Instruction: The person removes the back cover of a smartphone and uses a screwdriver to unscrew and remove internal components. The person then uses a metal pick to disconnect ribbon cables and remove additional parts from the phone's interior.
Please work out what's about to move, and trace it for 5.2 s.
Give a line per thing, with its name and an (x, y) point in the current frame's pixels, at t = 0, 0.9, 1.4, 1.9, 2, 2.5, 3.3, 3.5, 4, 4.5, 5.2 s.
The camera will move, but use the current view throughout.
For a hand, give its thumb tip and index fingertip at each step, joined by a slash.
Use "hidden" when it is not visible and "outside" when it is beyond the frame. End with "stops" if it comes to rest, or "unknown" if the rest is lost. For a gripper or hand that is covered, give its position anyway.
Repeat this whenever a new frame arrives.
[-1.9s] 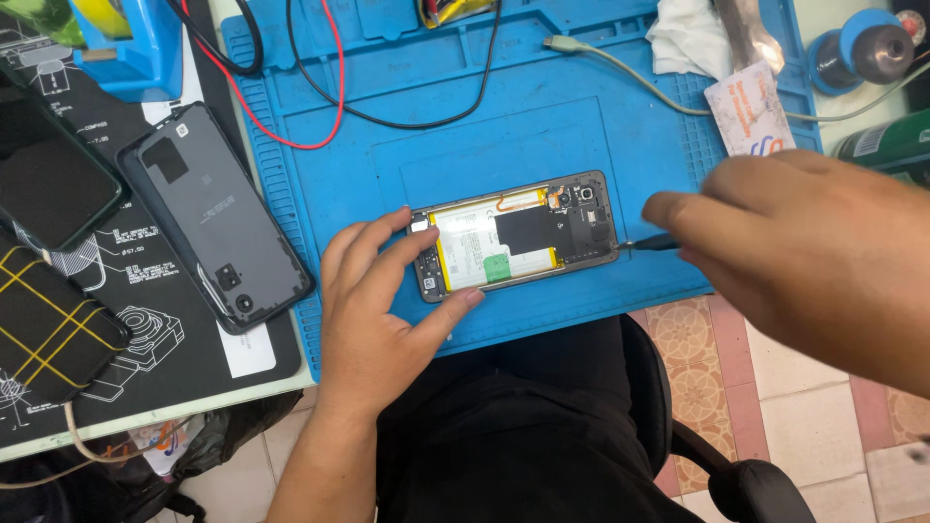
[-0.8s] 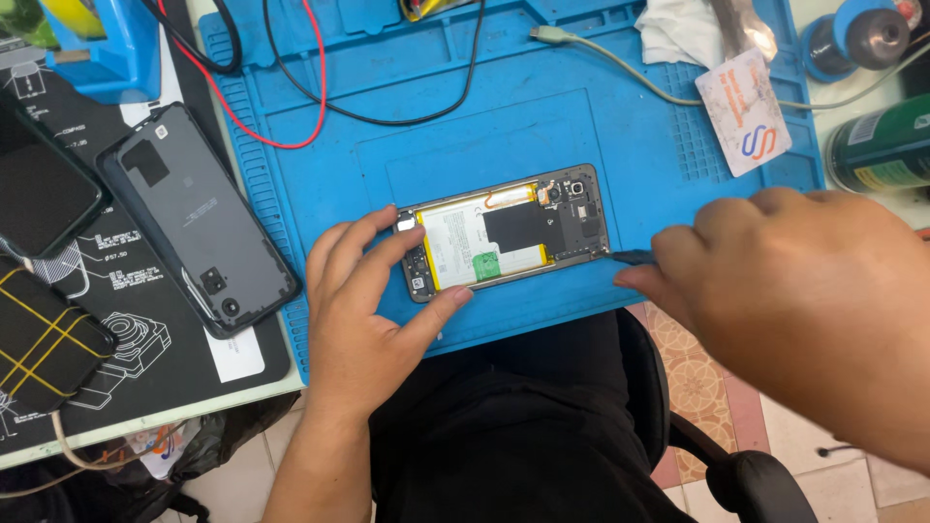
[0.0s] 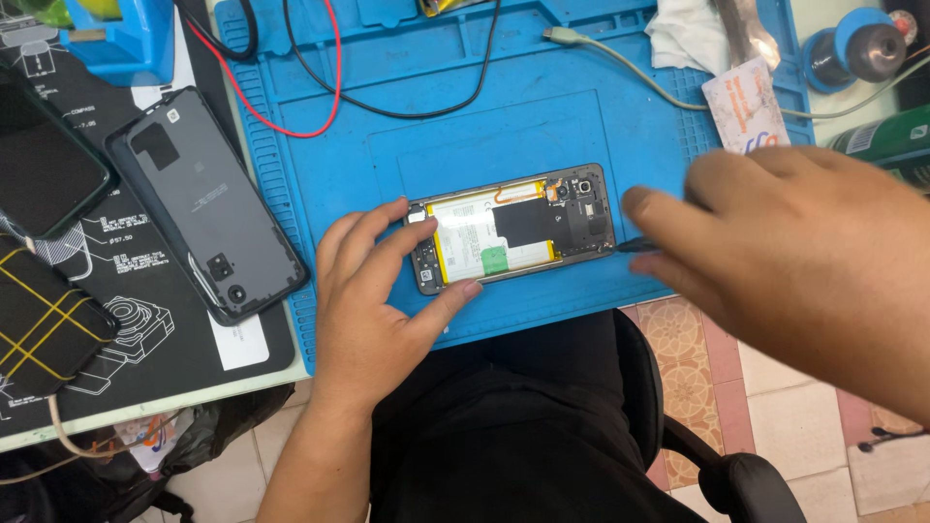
dark metal precision screwdriver: (642, 244) (641, 233) (630, 235) (620, 238) (620, 237) (595, 236) (604, 247) (633, 244) (689, 237) (676, 234) (504, 203)
left hand: (472, 290)/(429, 230) (472, 292)/(432, 233) (473, 291)/(433, 233) (476, 292)/(435, 234) (476, 293)/(435, 232) (473, 293)/(432, 231) (475, 293)/(435, 231) (475, 293)/(434, 231) (476, 295)/(434, 233) (473, 294)/(431, 234) (481, 293)/(344, 167)
right hand: (680, 273)/(652, 218) (661, 244)/(658, 222) (638, 247)/(648, 228) (626, 243)/(661, 230) (628, 241)/(661, 230) (636, 277)/(611, 242) (635, 270)/(611, 214) (649, 264)/(621, 229) (711, 230)/(713, 220) (694, 236)/(691, 222) (515, 199)/(528, 178)

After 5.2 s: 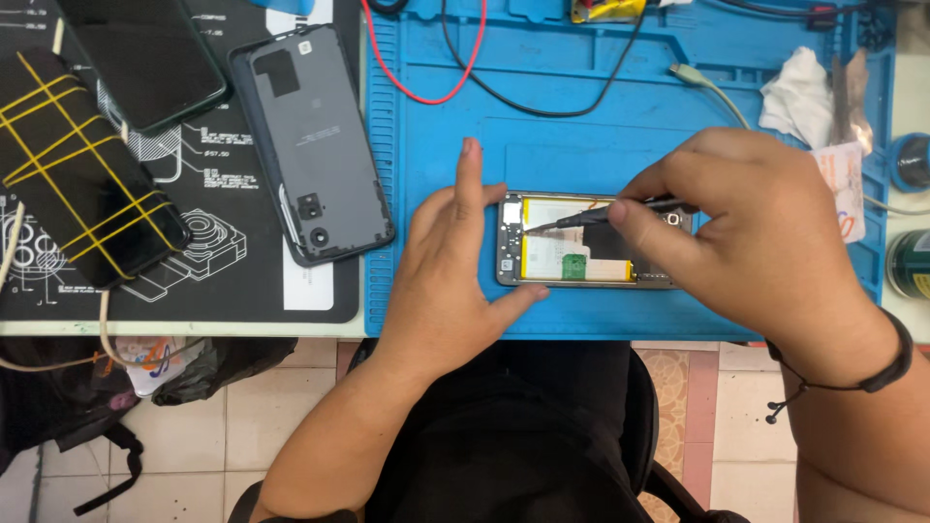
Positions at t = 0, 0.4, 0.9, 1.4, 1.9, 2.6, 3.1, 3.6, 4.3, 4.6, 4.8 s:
dark metal precision screwdriver: (604, 215) (599, 176) (593, 171) (583, 170) (535, 180) (542, 171) (538, 183) (587, 155) (589, 179) stops
left hand: (544, 296)/(464, 141) (544, 294)/(465, 143) (546, 294)/(467, 142) (546, 296)/(474, 145) (543, 294)/(469, 145) (546, 293)/(471, 144) (544, 294)/(466, 143) (548, 294)/(470, 144) (531, 263)/(472, 159) (531, 262)/(471, 157) (522, 251)/(472, 159)
right hand: (618, 213)/(636, 197) (618, 166)/(646, 156) (607, 157)/(635, 147) (590, 152)/(624, 147) (574, 178)/(582, 151) (558, 159)/(549, 110) (565, 180)/(560, 125) (563, 180)/(561, 124) (607, 159)/(614, 172) (603, 166)/(603, 169) (602, 166)/(603, 171)

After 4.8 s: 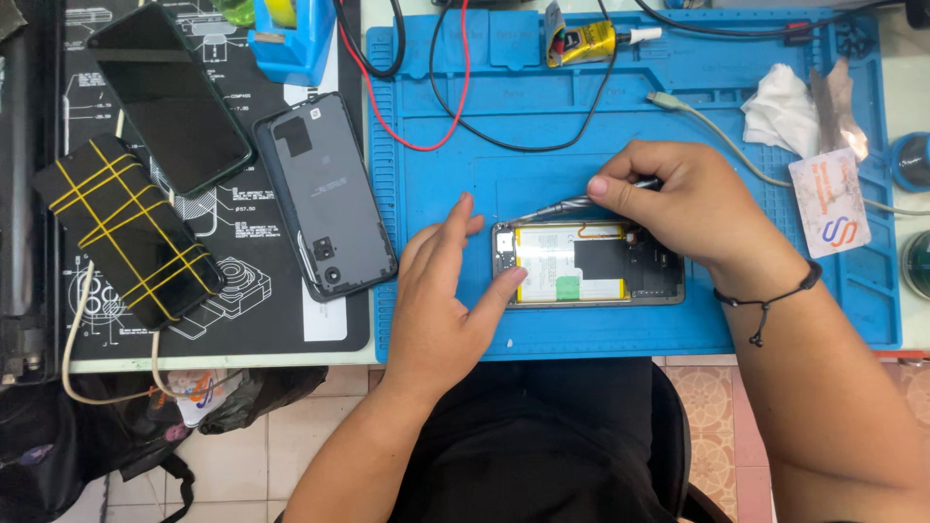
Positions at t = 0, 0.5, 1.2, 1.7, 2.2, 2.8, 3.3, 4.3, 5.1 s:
dark metal precision screwdriver: (581, 202) (575, 199) (582, 215) (576, 197) (570, 200) (540, 203) (513, 206) (541, 186) (581, 193)
left hand: (519, 276)/(466, 195) (513, 271)/(471, 198) (521, 279)/(467, 195) (523, 280)/(465, 195) (531, 286)/(476, 192) (538, 293)/(463, 187) (544, 299)/(457, 184) (547, 301)/(459, 187) (543, 294)/(451, 185)
right hand: (592, 191)/(596, 195) (585, 189)/(593, 199) (588, 216)/(591, 201) (590, 200)/(598, 189) (579, 195)/(600, 179) (521, 199)/(525, 177) (509, 202)/(518, 155) (531, 208)/(528, 166) (585, 172)/(600, 190)

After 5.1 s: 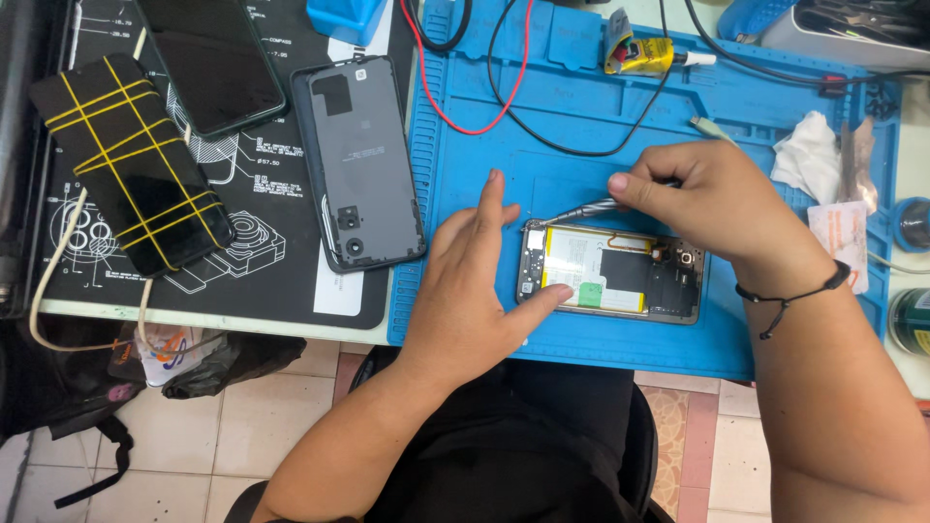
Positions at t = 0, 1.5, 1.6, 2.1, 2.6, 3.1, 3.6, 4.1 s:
dark metal precision screwdriver: (607, 203) (619, 184) (619, 205) (589, 251) hidden hidden hidden hidden
left hand: (563, 298)/(490, 173) (565, 308)/(497, 176) (569, 327)/(507, 181) (562, 319)/(513, 176) (561, 317)/(514, 176) (559, 316)/(562, 227) (562, 318)/(529, 185) (564, 314)/(540, 193)
right hand: (616, 183)/(626, 204) (628, 186)/(633, 185) (635, 204)/(642, 195) (603, 253)/(628, 234) (554, 260)/(583, 246) (576, 264)/(600, 245) (594, 282)/(567, 257) (585, 286)/(561, 238)

